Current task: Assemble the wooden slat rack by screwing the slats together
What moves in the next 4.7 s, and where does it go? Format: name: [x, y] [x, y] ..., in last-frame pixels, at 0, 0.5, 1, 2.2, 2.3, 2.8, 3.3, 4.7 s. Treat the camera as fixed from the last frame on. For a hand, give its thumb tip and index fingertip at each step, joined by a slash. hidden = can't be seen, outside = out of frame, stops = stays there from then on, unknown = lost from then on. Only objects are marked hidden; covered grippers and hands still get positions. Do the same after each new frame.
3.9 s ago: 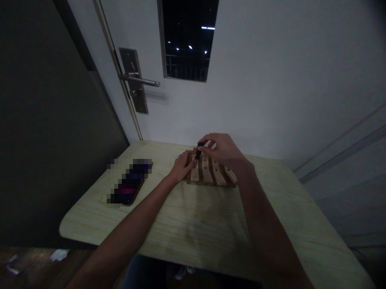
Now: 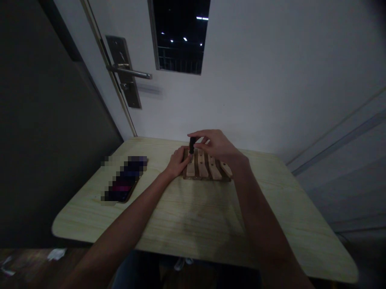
left hand: [191, 156]/[190, 151] [191, 156]/[191, 150] [192, 155]/[193, 149] [187, 158]/[193, 149] [187, 160]/[193, 149] [188, 165]/[191, 149] stops

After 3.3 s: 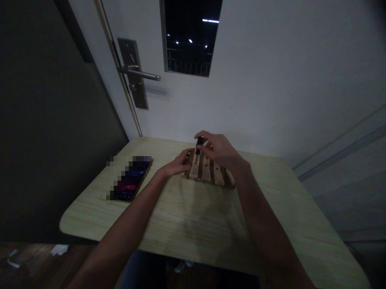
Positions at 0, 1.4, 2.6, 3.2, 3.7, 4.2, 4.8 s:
right hand: [200, 148]/[194, 140] [204, 145]/[197, 143] [206, 149]/[197, 148] [207, 150]/[199, 151] [203, 141]/[194, 139] [201, 141]/[195, 139] [200, 142]/[197, 140]

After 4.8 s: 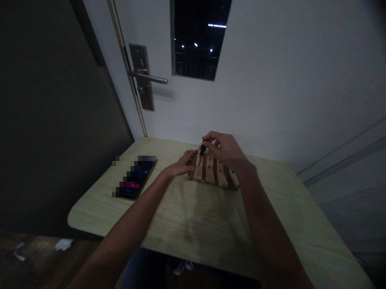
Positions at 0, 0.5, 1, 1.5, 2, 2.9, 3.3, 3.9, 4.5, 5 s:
right hand: [204, 143]/[201, 142] [204, 144]/[201, 142] [207, 144]/[201, 142] [201, 146]/[204, 147] [208, 141]/[201, 139] [203, 144]/[201, 146] [207, 145]/[202, 141] [209, 144]/[202, 141] [202, 148]/[206, 148] [205, 145]/[203, 144]

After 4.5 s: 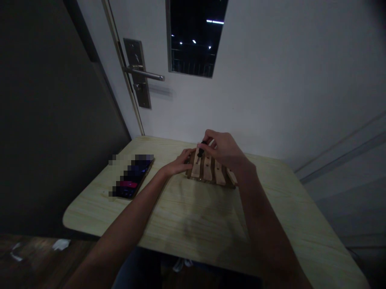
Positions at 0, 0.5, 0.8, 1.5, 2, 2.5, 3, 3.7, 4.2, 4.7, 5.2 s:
right hand: [199, 146]/[203, 146] [202, 143]/[200, 142] [207, 142]/[202, 142] [203, 143]/[196, 142] [197, 146]/[197, 144] [201, 143]/[196, 142] [203, 143]/[198, 141] [206, 146]/[201, 142] [204, 144]/[203, 143] [203, 144]/[204, 145] [202, 141]/[195, 141]

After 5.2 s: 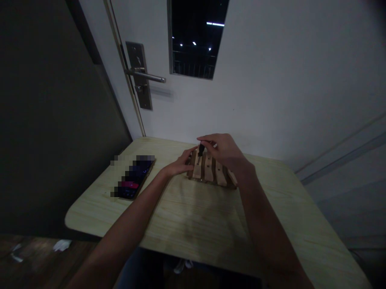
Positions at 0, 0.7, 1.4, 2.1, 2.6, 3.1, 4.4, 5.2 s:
right hand: [203, 142]/[196, 142] [204, 143]/[199, 141] [204, 144]/[200, 141] [206, 144]/[202, 142] [203, 145]/[204, 145] [204, 148]/[201, 150] [199, 147]/[203, 145] [199, 146]/[198, 142]

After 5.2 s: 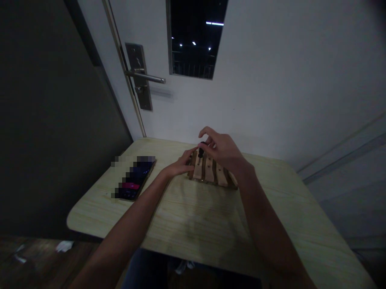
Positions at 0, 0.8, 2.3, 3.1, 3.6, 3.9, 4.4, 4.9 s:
right hand: [200, 146]/[199, 142] [201, 146]/[202, 145] [202, 146]/[202, 141] [202, 148]/[209, 150] [209, 145]/[197, 141] [207, 146]/[199, 141] [199, 148]/[205, 146] [208, 145]/[199, 139]

